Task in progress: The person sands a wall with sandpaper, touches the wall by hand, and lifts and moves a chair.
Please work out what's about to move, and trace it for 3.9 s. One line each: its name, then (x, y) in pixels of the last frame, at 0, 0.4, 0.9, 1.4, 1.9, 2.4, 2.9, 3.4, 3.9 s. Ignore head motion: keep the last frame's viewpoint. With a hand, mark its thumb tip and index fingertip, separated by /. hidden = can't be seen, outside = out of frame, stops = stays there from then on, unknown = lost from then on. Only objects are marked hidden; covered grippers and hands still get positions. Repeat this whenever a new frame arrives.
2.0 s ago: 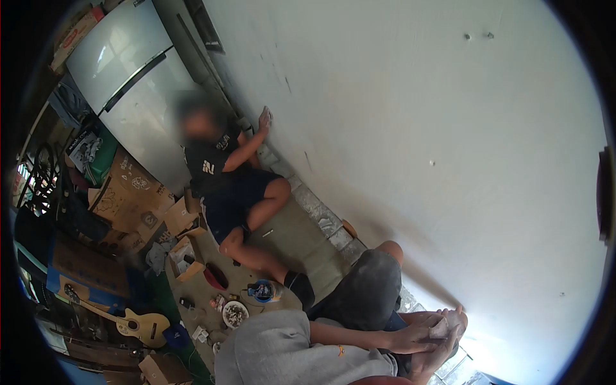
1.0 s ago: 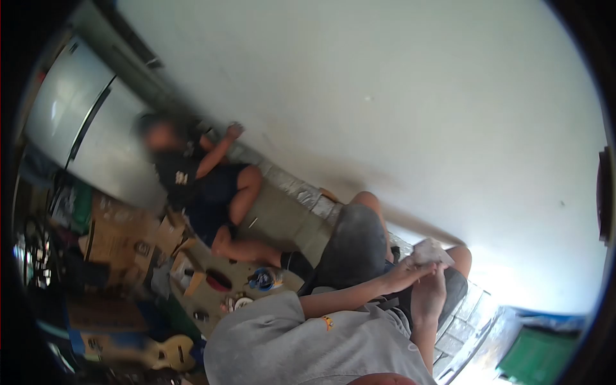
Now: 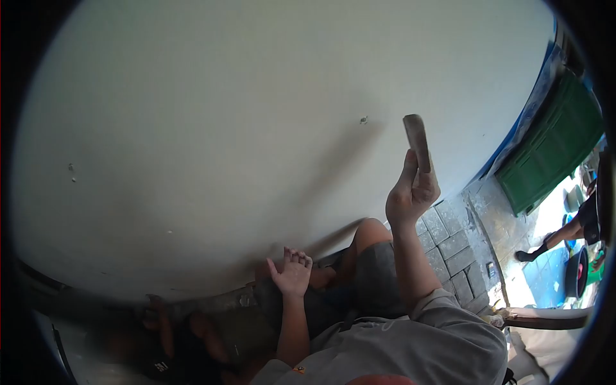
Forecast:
folded gray sandpaper: (418, 144) (416, 128) (388, 101) (339, 158) (343, 176) (402, 131) (423, 93) (402, 85) (372, 105)
left hand: (263, 265)/(288, 245) (264, 270)/(283, 252) (272, 261)/(286, 246) (275, 257)/(291, 240) (282, 257)/(292, 241) (281, 255)/(290, 239) (291, 252)/(290, 241) stops
right hand: (408, 157)/(409, 133) (402, 137)/(407, 119) (378, 117)/(376, 94) (346, 163)/(328, 154) (355, 179)/(340, 172) (407, 149)/(397, 130) (406, 98)/(403, 85) (416, 94)/(407, 85) (368, 128)/(352, 113)

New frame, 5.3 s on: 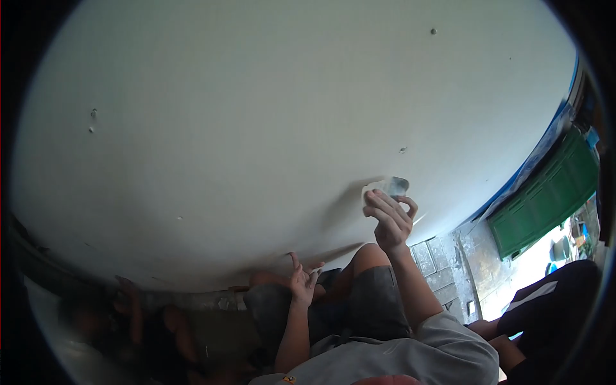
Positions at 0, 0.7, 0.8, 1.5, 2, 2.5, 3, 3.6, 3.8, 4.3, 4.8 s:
folded gray sandpaper: (385, 191) (414, 134) (409, 165) (333, 226) hidden hidden hidden hidden hidden hidden hidden
left hand: (298, 266)/(295, 251) (302, 264)/(296, 254) (302, 263)/(295, 254) (304, 260)/(295, 253) (337, 277)/(320, 261) (341, 283)/(332, 282) (345, 282)/(338, 281) (348, 282)/(342, 282) (348, 285)/(340, 285) (350, 286)/(336, 285) (387, 321)/(376, 312)
right hand: (377, 206)/(370, 209) (421, 149)/(413, 147) (405, 181)/(401, 180) (335, 237)/(327, 232) (320, 280)/(321, 272) (317, 292)/(320, 285) (315, 297)/(318, 292) (312, 296)/(312, 296) (321, 284)/(319, 282) (320, 296)/(330, 291) (313, 296)/(313, 296)

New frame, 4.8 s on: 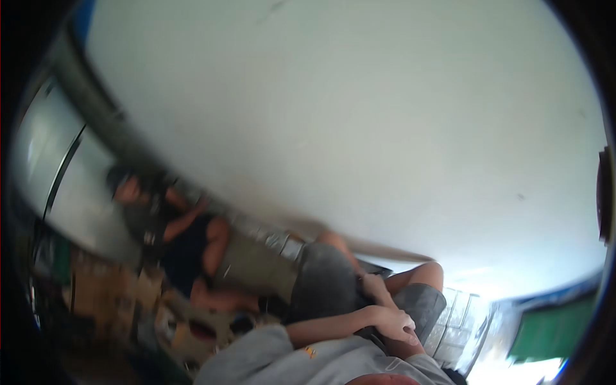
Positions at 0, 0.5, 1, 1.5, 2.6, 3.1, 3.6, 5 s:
left hand: (414, 342)/(408, 328) (425, 331)/(433, 322) (423, 357)/(423, 346) (424, 327)/(415, 314) (347, 247)/(341, 240) (351, 248)/(345, 239) (350, 241)/(345, 231) (303, 252)/(295, 251)
right hand: (360, 281)/(360, 281) (359, 278)/(361, 274) (358, 275)/(354, 272) (363, 273)/(359, 271) (369, 275)/(370, 269) (367, 280)/(366, 272) (366, 281)/(366, 274) (373, 286)/(376, 280)

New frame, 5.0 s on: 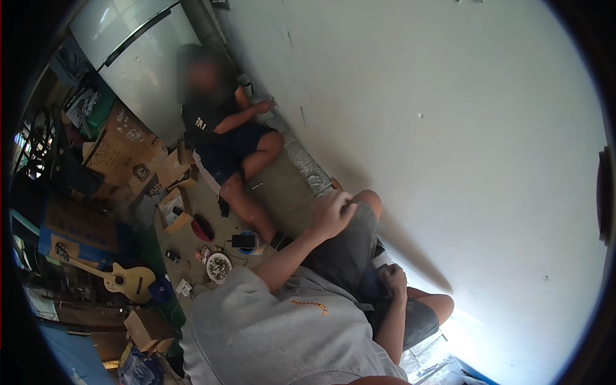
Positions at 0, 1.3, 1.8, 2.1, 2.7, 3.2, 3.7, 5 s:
folded gray sandpaper: (387, 272) (446, 238) (417, 181) (393, 142) (336, 73) (256, 67) (213, 79) (203, 104)
blue plastic chair: hidden (252, 301) (246, 308) (240, 324) (102, 258) (102, 258) (102, 258) (218, 353)
left hand: (356, 206)/(349, 201) (304, 263)/(280, 264) (310, 261)/(283, 263) (303, 269)/(287, 265) (228, 202)/(232, 214) (306, 252)/(324, 251) (416, 155)/(413, 183) (265, 368)/(260, 378)
right hand: (385, 272)/(389, 269) (427, 240)/(430, 241) (433, 191)/(434, 193) (429, 162)/(428, 164) (335, 59)/(339, 66) (239, 72)/(250, 66) (213, 89)/(216, 81) (201, 114)/(206, 114)

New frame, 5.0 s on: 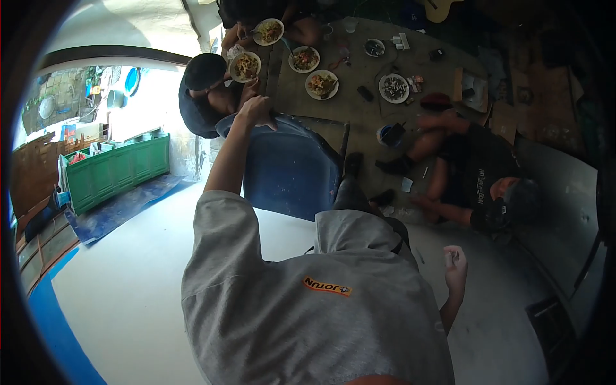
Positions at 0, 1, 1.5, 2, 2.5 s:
blue plastic chair: (286, 167) (269, 160) (264, 179) (252, 184) (249, 188)
left hand: (272, 130)/(268, 114) (303, 205)/(313, 211) (282, 217)/(293, 223) (264, 228)/(277, 234) (261, 221)/(271, 230)
right hand: (447, 251)/(445, 251) (296, 101)/(301, 89) (282, 125)/(288, 118) (292, 153)/(301, 146) (294, 155)/(301, 150)

